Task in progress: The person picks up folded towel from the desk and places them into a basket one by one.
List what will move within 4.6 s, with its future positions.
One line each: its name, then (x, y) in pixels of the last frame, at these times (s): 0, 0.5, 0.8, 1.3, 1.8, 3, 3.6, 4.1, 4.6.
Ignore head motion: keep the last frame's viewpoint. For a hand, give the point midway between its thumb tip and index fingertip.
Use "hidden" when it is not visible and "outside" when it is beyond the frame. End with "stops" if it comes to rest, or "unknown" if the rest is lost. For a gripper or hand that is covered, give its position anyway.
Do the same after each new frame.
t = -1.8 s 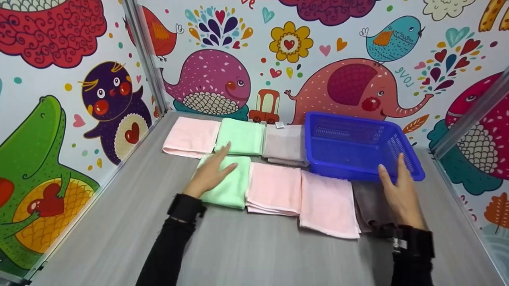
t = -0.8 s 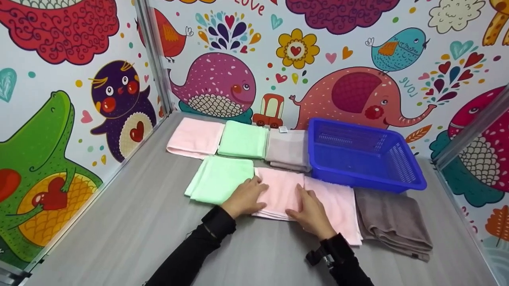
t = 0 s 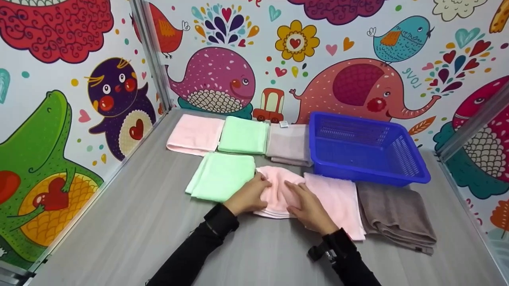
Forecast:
pink folded towel: (279, 191) (288, 170) (311, 147) (339, 135) (336, 143) (335, 150) stops
left hand: (268, 198) (276, 176) (299, 155) (326, 145) (326, 155) (332, 158) (285, 186) (289, 196) (216, 178)
right hand: (286, 198) (296, 181) (320, 159) (351, 142) (347, 150) (343, 151) (334, 183) (335, 204) (335, 204)

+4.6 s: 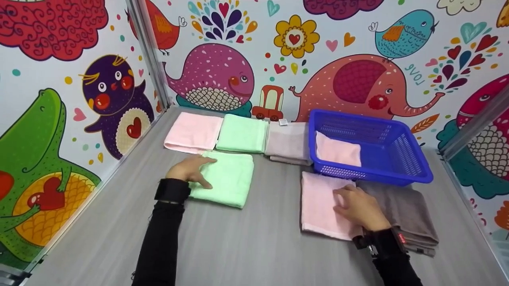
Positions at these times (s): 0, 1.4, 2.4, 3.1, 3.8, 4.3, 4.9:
light green folded towel: (222, 179) (268, 194) (273, 197) (283, 171) (344, 131) (341, 141) (340, 147)
left hand: (214, 177) (262, 194) (266, 198) (273, 174) (328, 142) (331, 154) (331, 157)
right hand: (334, 204) (339, 176) (286, 198) (292, 181) (356, 142) (354, 153) (351, 165)

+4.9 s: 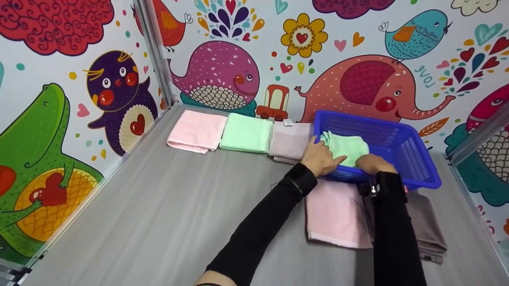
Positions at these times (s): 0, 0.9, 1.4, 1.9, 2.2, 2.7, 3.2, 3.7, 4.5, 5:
pale grey folded towel: (290, 141) (290, 141) (293, 143) (289, 164) (286, 174) (283, 188) (282, 190) (282, 190) (290, 170) (331, 141)
left hand: (337, 159) (298, 170) (296, 162) (286, 186) (286, 198) (285, 213) (270, 187) (275, 192) (279, 171) (314, 146)
right hand: (357, 168) (344, 170) (345, 171) (345, 172) (345, 172) (345, 172) (319, 172) (297, 189) (302, 172) (344, 143)

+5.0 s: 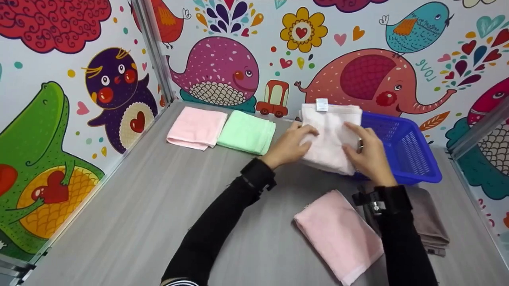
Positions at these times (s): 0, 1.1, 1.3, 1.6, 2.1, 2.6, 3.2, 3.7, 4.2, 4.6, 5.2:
pale grey folded towel: (331, 137) (345, 141) stops
pink folded towel: (338, 236) (338, 236) (338, 236) (338, 236) (338, 236) (332, 228) (317, 212) (300, 208) (293, 203) (297, 198) (303, 169)
left hand: (315, 141) (332, 151) (333, 151) (331, 151) (301, 171) (295, 176) (297, 189) (284, 186) (280, 185) (283, 177) (289, 156)
right hand: (345, 138) (361, 151) (362, 149) (361, 145) (328, 199) (325, 208) (315, 193) (300, 190) (313, 197) (313, 191) (326, 159)

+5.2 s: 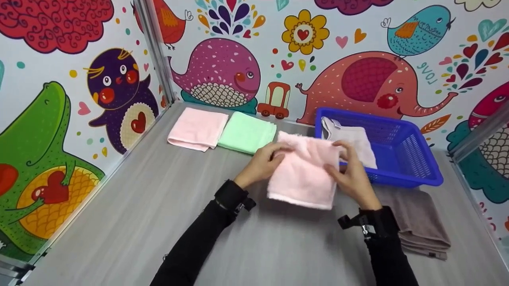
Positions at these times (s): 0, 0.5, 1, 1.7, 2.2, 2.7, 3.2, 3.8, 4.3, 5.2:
pink folded towel: (305, 171) (335, 147) (355, 134) (350, 142) (352, 142) (296, 130) stops
blue plastic basket: (375, 148) (375, 148) (375, 148) (375, 148) (375, 148) (375, 147) (359, 144) (322, 137) stops
dark grey-brown folded towel: (413, 221) (413, 221) (413, 221) (413, 221) (413, 221) (413, 221) (413, 221) (413, 221) (413, 221) (399, 213)
left hand: (290, 158) (313, 151) (336, 141) (339, 166) (336, 165) (335, 163) (320, 159) (284, 151) stops
right hand: (327, 161) (350, 150) (374, 143) (364, 158) (365, 157) (438, 171) (415, 167) (372, 160) (369, 159) (423, 213)

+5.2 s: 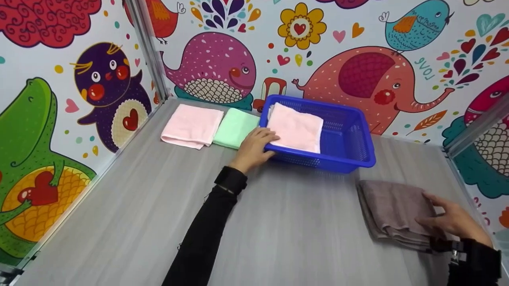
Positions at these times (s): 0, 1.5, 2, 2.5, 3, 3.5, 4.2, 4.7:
dark grey-brown folded towel: (400, 214) (331, 202) (353, 132) (341, 133) (334, 135) (338, 134) stops
left hand: (278, 148) (316, 206) (337, 147) (339, 152) (337, 151) (333, 161) (335, 157) (336, 150)
right hand: (419, 209) (334, 203) (372, 143) (355, 146) (346, 155) (346, 156) (342, 152) (345, 150)

